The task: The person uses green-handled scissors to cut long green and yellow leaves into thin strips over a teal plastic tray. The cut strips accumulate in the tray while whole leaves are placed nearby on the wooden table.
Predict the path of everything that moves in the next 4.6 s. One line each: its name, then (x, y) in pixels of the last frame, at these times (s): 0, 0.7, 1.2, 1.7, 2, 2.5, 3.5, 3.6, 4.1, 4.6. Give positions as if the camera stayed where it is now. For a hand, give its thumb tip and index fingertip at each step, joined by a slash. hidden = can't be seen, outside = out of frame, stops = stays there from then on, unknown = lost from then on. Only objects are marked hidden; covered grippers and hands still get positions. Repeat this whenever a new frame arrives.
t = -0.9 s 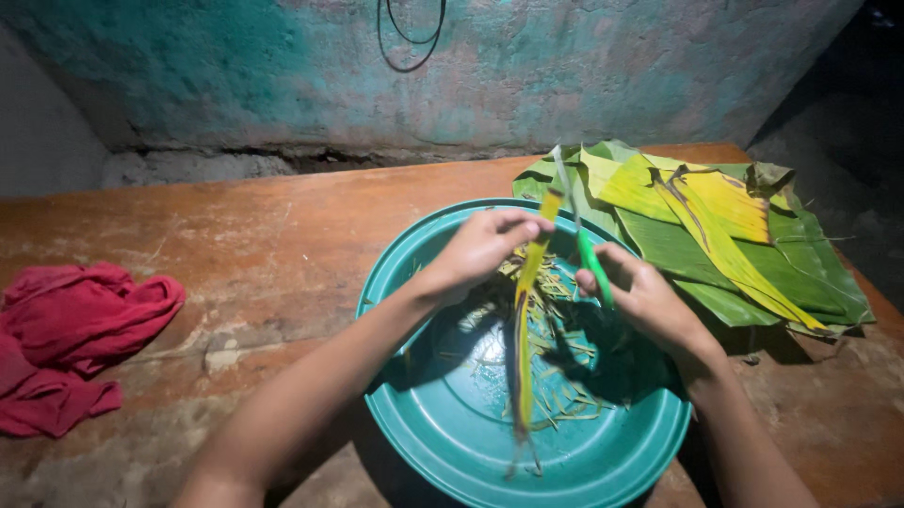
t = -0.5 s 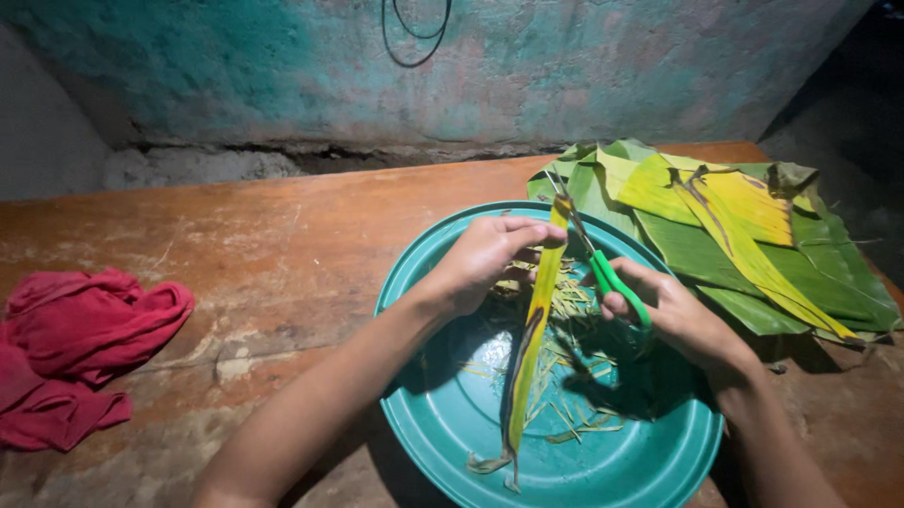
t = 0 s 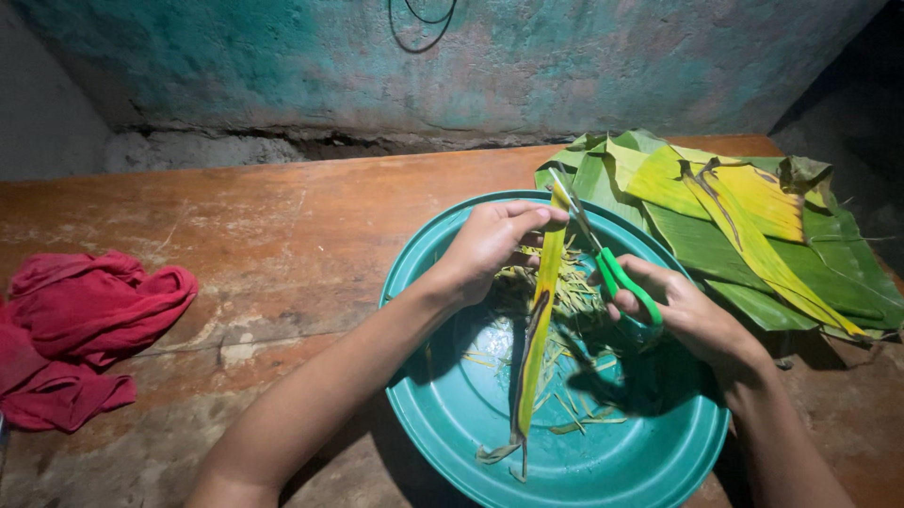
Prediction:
green-handled scissors: (600, 253) (614, 240) (609, 240) (602, 245) (604, 247) (601, 251) (601, 241) (601, 242) stops
narrow yellow-green leaf piece with brown edge: (537, 325) (543, 292) (548, 282) (554, 289) (554, 293) (550, 293) (544, 272) (547, 269) stops
left hand: (547, 214)/(567, 221) (556, 244)/(573, 239) (554, 238)/(573, 234) (553, 238)/(573, 234) (551, 237)/(569, 232) (547, 234)/(566, 228) (551, 236)/(570, 235) (554, 235)/(571, 234) (551, 230)/(568, 228) (545, 227)/(564, 224)

